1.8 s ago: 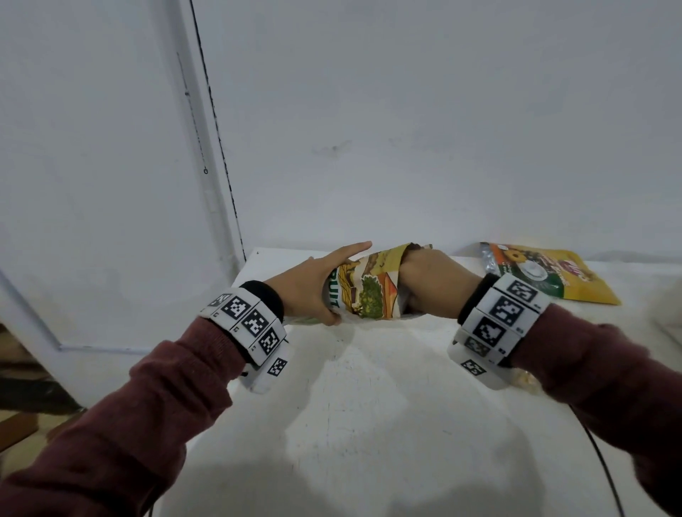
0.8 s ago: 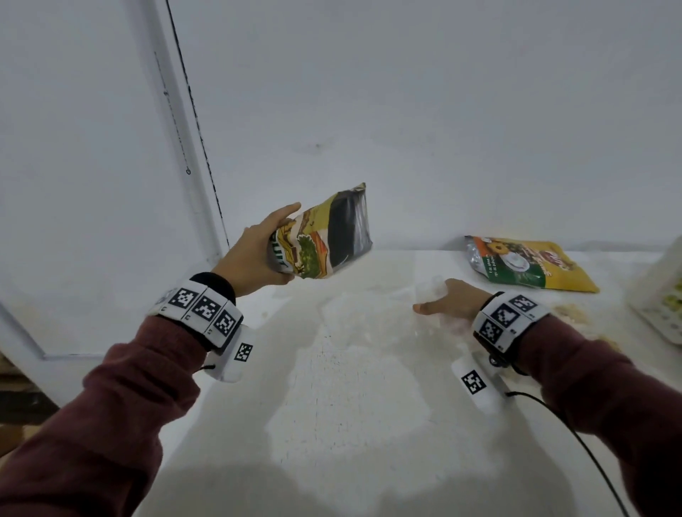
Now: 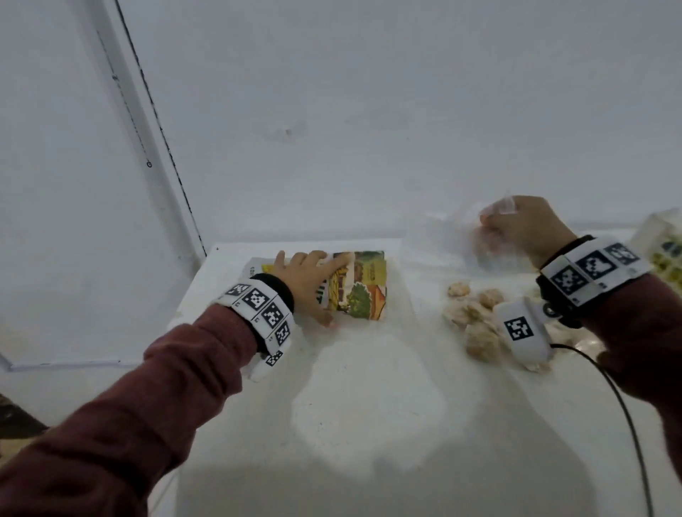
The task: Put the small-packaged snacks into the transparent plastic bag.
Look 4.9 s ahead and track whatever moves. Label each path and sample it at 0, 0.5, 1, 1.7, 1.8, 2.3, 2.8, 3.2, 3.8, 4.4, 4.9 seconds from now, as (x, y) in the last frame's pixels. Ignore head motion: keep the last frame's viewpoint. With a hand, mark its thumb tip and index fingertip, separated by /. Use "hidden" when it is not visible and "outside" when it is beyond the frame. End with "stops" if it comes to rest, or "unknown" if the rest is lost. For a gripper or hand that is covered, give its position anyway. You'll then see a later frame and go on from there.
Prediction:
transparent plastic bag: (453, 243) (495, 277) (497, 284) (487, 283) (478, 283) (475, 281) (485, 285) (476, 280) (453, 276) (459, 265) (468, 274)
small wrapped snack: (490, 298) (490, 298) (490, 298) (490, 298) (490, 298) (501, 289) (486, 260) hidden hidden hidden hidden
small wrapped snack: (458, 290) (458, 290) (458, 290) (458, 290) (458, 290) (458, 290) (458, 290) (458, 290) (459, 290) (523, 194) (478, 248)
small wrapped snack: hidden hidden hidden hidden hidden hidden hidden (501, 297) (521, 246) (546, 183) (499, 224)
left hand: (336, 323)/(347, 254) (362, 321)/(362, 288) (512, 275)/(489, 260) (460, 260)/(469, 267) (453, 254)/(458, 254) (458, 275)/(457, 254) (470, 265)/(476, 243) (454, 258)/(459, 240) (437, 240)/(440, 236) (445, 240)/(442, 220) (453, 245)/(452, 223)
right hand: (483, 217)/(485, 225) (515, 252)/(518, 259) (488, 245)/(507, 244) (501, 253)/(492, 250) (503, 251)/(489, 261) (503, 287)/(500, 274) (504, 260)/(473, 255) (504, 302)/(480, 283) (473, 304)/(463, 282) (514, 188)/(523, 186) (485, 239)/(471, 232)

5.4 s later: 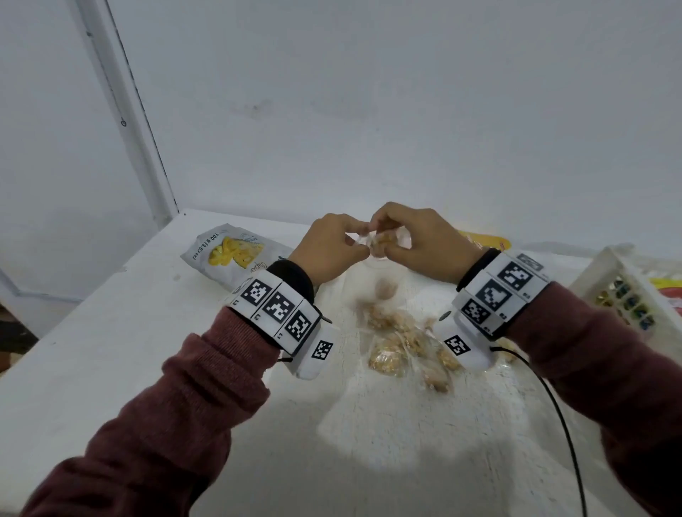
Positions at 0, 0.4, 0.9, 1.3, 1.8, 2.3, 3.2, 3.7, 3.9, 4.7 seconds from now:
transparent plastic bag: (375, 277) (372, 273) (367, 269) (366, 271) (376, 279) (382, 282) (386, 254) (399, 252) (400, 256) (394, 267)
small wrapped snack: (385, 288) (371, 283) (363, 280) (361, 283) (372, 291) (375, 297) hidden hidden hidden hidden
small wrapped snack: (379, 317) (379, 317) (379, 317) (385, 318) (392, 225) (391, 291) hidden hidden hidden hidden
small wrapped snack: (403, 320) (403, 320) (411, 288) (419, 260) (430, 219) (422, 232) (417, 233) (415, 234) (417, 224) (397, 238)
left hand: (366, 247)/(379, 233) (361, 240)/(371, 218) (357, 238)/(365, 216) (360, 243)/(368, 221) (370, 248)/(383, 234) (376, 251)/(388, 229) (404, 294)/(388, 231) (396, 279)/(409, 264) (419, 265)/(419, 246) (411, 271)/(404, 258)
right hand: (377, 242)/(369, 230) (419, 288)/(423, 285) (399, 306)/(400, 295) (380, 323)/(392, 315) (396, 234)/(394, 223) (414, 223)/(387, 205) (396, 237)/(401, 237) (401, 264)/(410, 217) (406, 256)/(406, 228) (394, 252)/(407, 244)

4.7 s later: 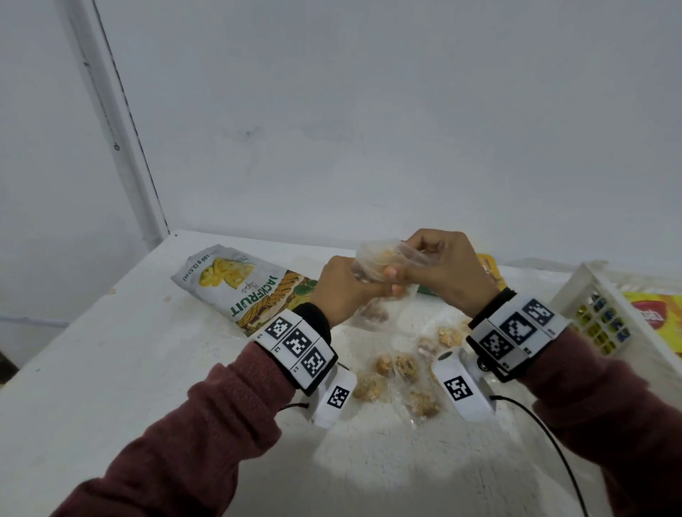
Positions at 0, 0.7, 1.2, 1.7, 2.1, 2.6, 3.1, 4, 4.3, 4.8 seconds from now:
transparent plastic bag: (384, 286) (392, 290) (409, 298) (403, 304) (402, 307) (401, 310) (453, 339) (569, 488) (571, 478) hidden
small wrapped snack: (386, 258) (387, 276) (408, 296) (406, 306) (407, 308) (400, 311) (451, 339) hidden hidden hidden
left hand: (400, 289)/(393, 276) (406, 287)/(404, 285) (396, 266)/(401, 271) (398, 259)/(401, 265) (404, 268)/(411, 270) (408, 265)/(400, 277) (452, 282)/(452, 298) (568, 501)/(562, 460) outside/(563, 468) (383, 338)/(369, 321)
right hand: (383, 271)/(396, 263) (397, 256)/(410, 264) (415, 261)/(416, 261) (403, 265)/(414, 270) (400, 261)/(404, 270) (435, 281)/(436, 285) (510, 313)/(519, 329) (588, 486)/(584, 468) (581, 492)/(557, 430) (470, 393)/(456, 341)

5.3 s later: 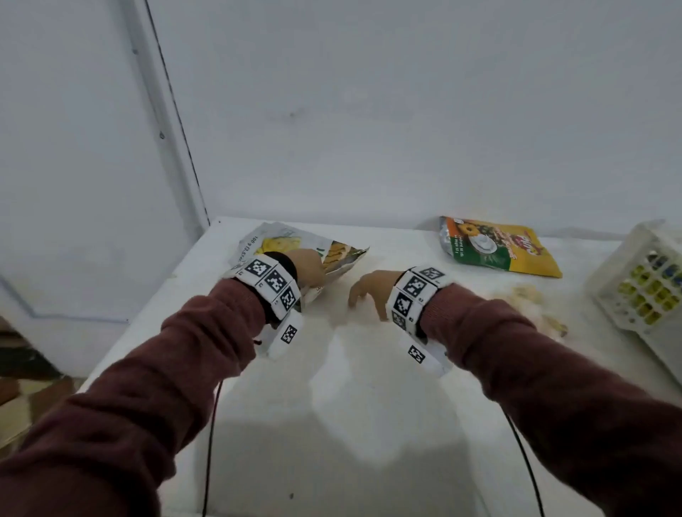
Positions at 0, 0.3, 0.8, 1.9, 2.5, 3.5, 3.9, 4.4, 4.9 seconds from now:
jackfruit chips pouch: (302, 249) (299, 249) (303, 267) (293, 258) stops
transparent plastic bag: hidden (350, 301) (374, 263) (438, 278) (451, 288) (429, 271) (429, 265) (441, 278) (440, 269)
small wrapped snack: (439, 350) (439, 350) (439, 350) (439, 350) (439, 350) (439, 350) (430, 338) hidden hidden
left hand: (321, 279)/(312, 284) (303, 264)/(302, 259) (331, 280)/(335, 281) (441, 274)/(429, 275) (450, 273)/(443, 276) (414, 233)/(419, 232) (416, 246)/(423, 234) (436, 254)/(449, 240) (428, 244)/(437, 232)
right hand: (373, 305)/(348, 303) (364, 296)/(359, 292) (403, 225)/(402, 233) (437, 243)/(457, 222) (459, 265)/(476, 232) (442, 280)/(449, 271) (435, 342)/(419, 335) (464, 256)/(447, 253) (470, 364)/(475, 337)

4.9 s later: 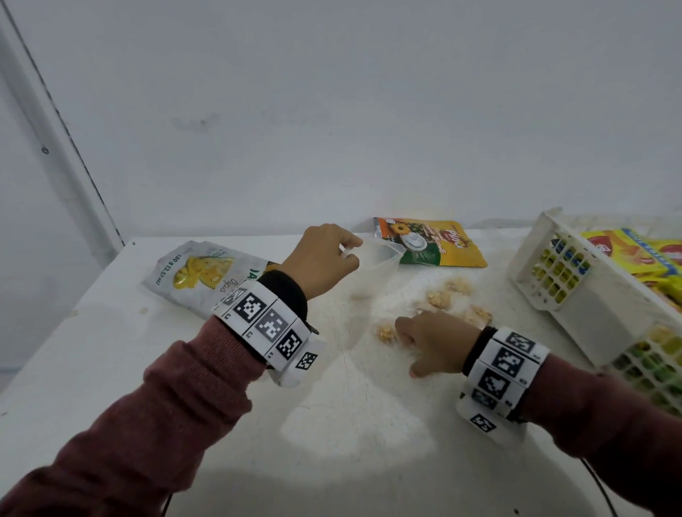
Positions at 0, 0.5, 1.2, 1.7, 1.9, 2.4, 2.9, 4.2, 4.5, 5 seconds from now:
small wrapped snack: (407, 331) (406, 331) hidden hidden hidden (371, 251) hidden hidden hidden hidden
small wrapped snack: (386, 333) (386, 333) (386, 333) (386, 333) (386, 333) (386, 333) (386, 333) (418, 228) (380, 248) (376, 285)
small wrapped snack: hidden hidden (421, 311) (421, 311) (421, 311) (421, 311) (421, 311) (441, 219) (408, 237) (388, 223)
left hand: (352, 251)/(361, 238) (361, 259)/(367, 242) (361, 267)/(368, 245) (360, 264)/(372, 242) (361, 262)/(372, 240) (365, 261)/(371, 252) (353, 255)/(363, 241) (354, 249)/(362, 241) (356, 250)/(368, 244) (360, 246)/(371, 238)
right hand: (407, 367)/(408, 339) (402, 355)/(406, 325) (376, 255)/(368, 248) (385, 256)/(371, 257) (377, 252)/(367, 237) (377, 250)/(374, 240) (390, 257)/(384, 257) (416, 227)/(422, 219) (395, 248)/(384, 240) (389, 227)/(384, 218)

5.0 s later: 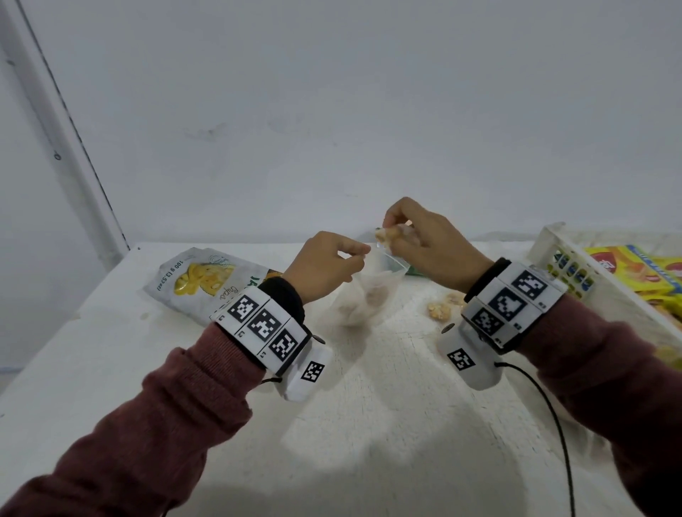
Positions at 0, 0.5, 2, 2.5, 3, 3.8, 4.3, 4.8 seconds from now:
transparent plastic bag: (369, 290) (360, 294) (376, 296) (379, 298) (353, 306) (377, 319) (468, 358) (520, 435)
small wrapped snack: (388, 235) (377, 278) hidden hidden hidden hidden hidden hidden
left hand: (360, 257)/(372, 249) (362, 247)/(375, 244) (379, 253)/(387, 260) (380, 253)/(391, 265) (360, 267)/(361, 271) (385, 273)/(388, 270) (469, 299)/(483, 317) (524, 397)/(486, 318)
right hand: (389, 238)/(384, 229) (367, 290)/(369, 273) (384, 249)/(391, 243) (388, 262)/(389, 259) (362, 269)/(367, 274) (408, 278)/(418, 286) (502, 301)/(514, 314) (559, 398)/(545, 347)

